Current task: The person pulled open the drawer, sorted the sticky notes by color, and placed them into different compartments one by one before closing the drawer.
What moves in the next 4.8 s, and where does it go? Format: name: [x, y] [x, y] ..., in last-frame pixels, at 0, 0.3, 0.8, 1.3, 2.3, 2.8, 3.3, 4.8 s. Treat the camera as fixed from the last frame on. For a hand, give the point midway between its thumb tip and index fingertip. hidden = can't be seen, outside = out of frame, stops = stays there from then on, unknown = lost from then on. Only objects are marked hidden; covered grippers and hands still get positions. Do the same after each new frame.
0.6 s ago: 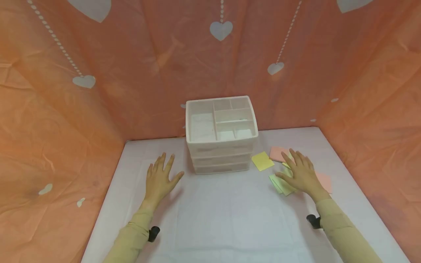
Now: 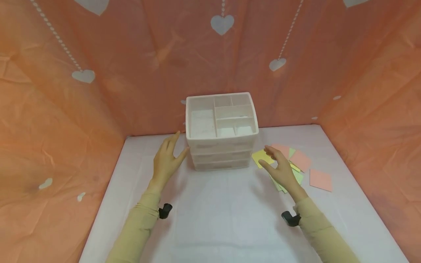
left hand: [181, 141] [187, 131] [190, 126] stops
right hand: [260, 154] [248, 151] [229, 154] [223, 150] [224, 152] [226, 156] [229, 159] [230, 172]

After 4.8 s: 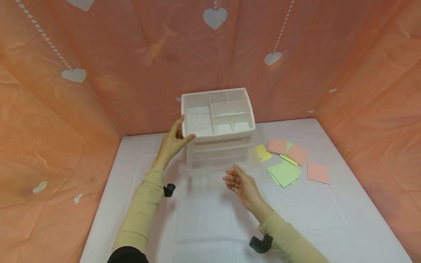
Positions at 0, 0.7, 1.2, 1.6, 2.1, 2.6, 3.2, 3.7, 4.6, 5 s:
pink sticky note pad: [318, 172] [318, 172] [318, 172] [318, 172] [318, 172] [318, 172] [318, 173] [319, 172] [323, 169] [319, 160]
right hand: [227, 169] [229, 172] [252, 160] [285, 153] [315, 156] [325, 170] [320, 177] [326, 176] [330, 174] [325, 164]

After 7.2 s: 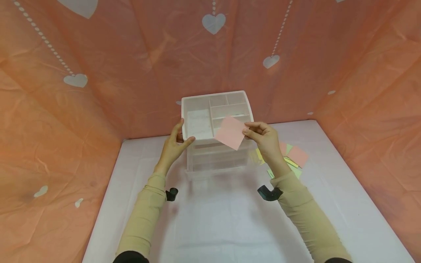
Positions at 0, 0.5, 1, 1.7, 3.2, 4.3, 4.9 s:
pink sticky note pad: [231, 133] [216, 143] [207, 152] [205, 160] [204, 164] stops
right hand: [242, 128] [225, 133] [213, 142] [208, 148] [213, 149] [261, 131] [288, 134]

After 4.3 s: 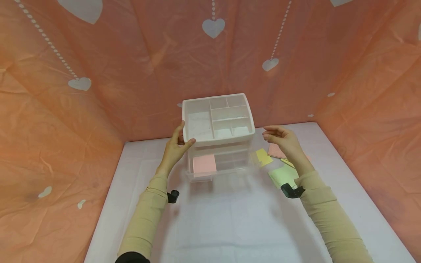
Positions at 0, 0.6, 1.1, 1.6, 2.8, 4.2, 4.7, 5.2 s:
pink sticky note pad: [298, 158] [298, 158] [298, 158] [299, 156] [299, 159] [307, 159] [307, 154] [305, 147]
right hand: [261, 132] [288, 136] [296, 145] [300, 156] [299, 165] [315, 161] [313, 155] [314, 147]

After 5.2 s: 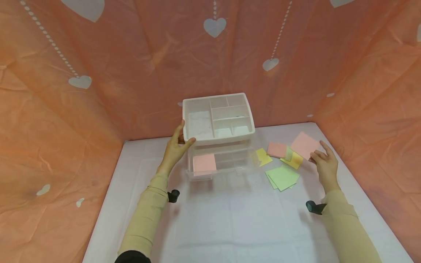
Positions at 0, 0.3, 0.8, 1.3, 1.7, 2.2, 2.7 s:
pink sticky note pad: [305, 146] [302, 143] [293, 136] [278, 132] [266, 133] [246, 140] [233, 147]
right hand: [313, 147] [309, 142] [302, 136] [288, 130] [276, 130] [255, 133] [241, 141]

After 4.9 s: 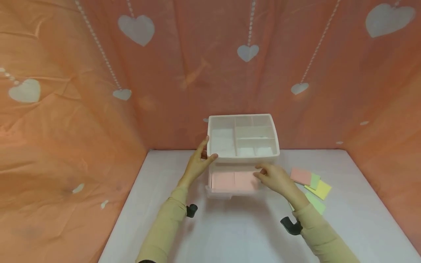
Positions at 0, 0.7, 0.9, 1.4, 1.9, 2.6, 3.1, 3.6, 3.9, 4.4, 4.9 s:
right hand: [252, 171] [263, 164] [275, 161] [293, 161] [305, 169] [308, 181] [305, 184] [307, 184] [305, 185] [307, 185] [310, 184]

